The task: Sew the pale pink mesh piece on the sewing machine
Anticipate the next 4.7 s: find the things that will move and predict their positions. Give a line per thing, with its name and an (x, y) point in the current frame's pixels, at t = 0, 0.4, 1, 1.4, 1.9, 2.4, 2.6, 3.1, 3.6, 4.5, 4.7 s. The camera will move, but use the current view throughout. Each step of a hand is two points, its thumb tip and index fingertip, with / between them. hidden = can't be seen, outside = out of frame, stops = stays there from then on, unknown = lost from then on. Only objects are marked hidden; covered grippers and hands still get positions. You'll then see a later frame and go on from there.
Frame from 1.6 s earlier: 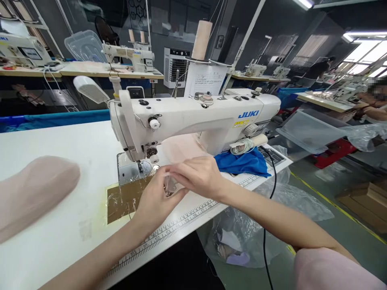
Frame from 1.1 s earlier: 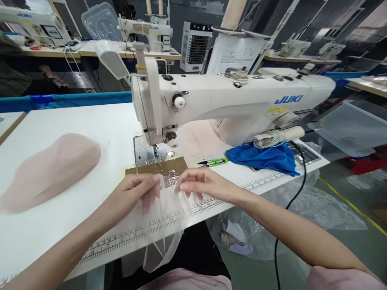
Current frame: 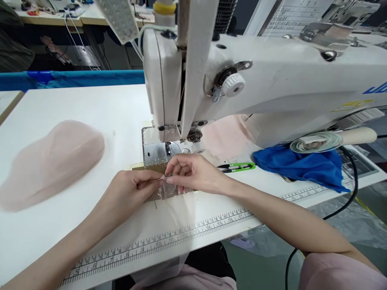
sheer pale pink mesh piece: (171, 216) (168, 215) (169, 215) (169, 218) (174, 240) (175, 201) (178, 198) (178, 190) (179, 189) stops
left hand: (162, 180)/(164, 184) (159, 178)/(160, 180) (160, 178)/(159, 181) (162, 179)/(160, 174) (166, 193)/(165, 199) (161, 174)/(161, 165) (161, 178)/(171, 171) (167, 175)/(181, 165) (169, 172)/(178, 156) stops
right hand: (165, 183)/(168, 177) (166, 182)/(166, 179) (167, 181)/(165, 179) (168, 181)/(166, 182) (174, 197)/(177, 196) (172, 165)/(171, 169) (173, 161)/(171, 164) (182, 161)/(175, 158) (180, 160)/(180, 158) (181, 160)/(178, 155) (181, 159)/(177, 155)

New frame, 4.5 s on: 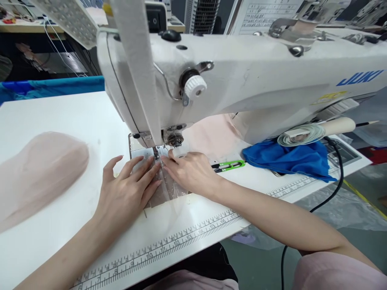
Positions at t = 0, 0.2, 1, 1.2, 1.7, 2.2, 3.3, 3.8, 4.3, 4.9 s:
sheer pale pink mesh piece: (168, 192) (168, 193) (156, 181) (154, 174) (154, 166) (159, 181) (160, 181) (159, 172) (155, 168) (156, 166)
left hand: (154, 179)/(164, 163) (155, 179)/(162, 163) (134, 182)/(142, 193) (148, 180)/(152, 171) (148, 174)/(129, 181) (155, 190)/(151, 196) (152, 193)/(165, 176) (150, 177)/(163, 162) (138, 172)/(154, 168) (157, 173)/(152, 185)
right hand: (169, 165)/(166, 160) (169, 164)/(166, 160) (177, 176)/(171, 178) (178, 164)/(166, 169) (174, 158)/(165, 161) (176, 174)/(176, 182) (172, 176)/(175, 184) (170, 163)/(167, 170) (166, 163)/(162, 166) (167, 162)/(164, 165)

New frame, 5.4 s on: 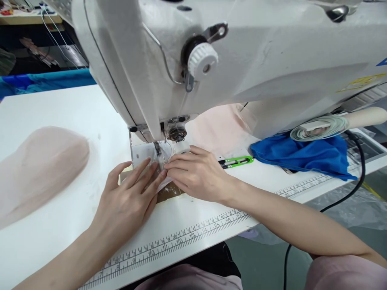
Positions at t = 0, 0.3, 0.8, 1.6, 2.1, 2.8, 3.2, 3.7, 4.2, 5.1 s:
sheer pale pink mesh piece: (164, 171) (163, 168) (159, 159) (159, 158) (158, 157) (158, 156) (160, 155) (159, 153) (156, 166) (158, 175)
left hand: (156, 185)/(166, 174) (155, 179)/(165, 168) (151, 171)/(163, 161) (151, 175)/(164, 166) (152, 171)/(164, 163) (152, 169)/(164, 161) (153, 170)/(164, 161) (152, 168)/(155, 155) (148, 171)/(149, 167) (147, 171)/(157, 164)
right hand: (173, 168)/(171, 175) (171, 165)/(170, 171) (170, 158)/(166, 162) (170, 160)/(165, 164) (171, 155)/(165, 160) (171, 153)/(167, 158) (172, 151)/(169, 157) (172, 151)/(168, 158) (174, 158)/(165, 164) (162, 174)/(169, 176)

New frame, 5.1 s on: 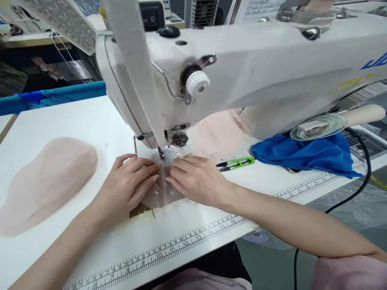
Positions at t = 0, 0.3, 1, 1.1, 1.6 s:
sheer pale pink mesh piece: (163, 179) (168, 182) (174, 179) stops
left hand: (153, 176)/(162, 168) (163, 181)/(167, 169) (169, 185)/(169, 166) (169, 186)/(170, 166) (169, 188)/(166, 165)
right hand: (167, 177)/(174, 179) (179, 173)/(173, 171) (174, 162)/(170, 157) stops

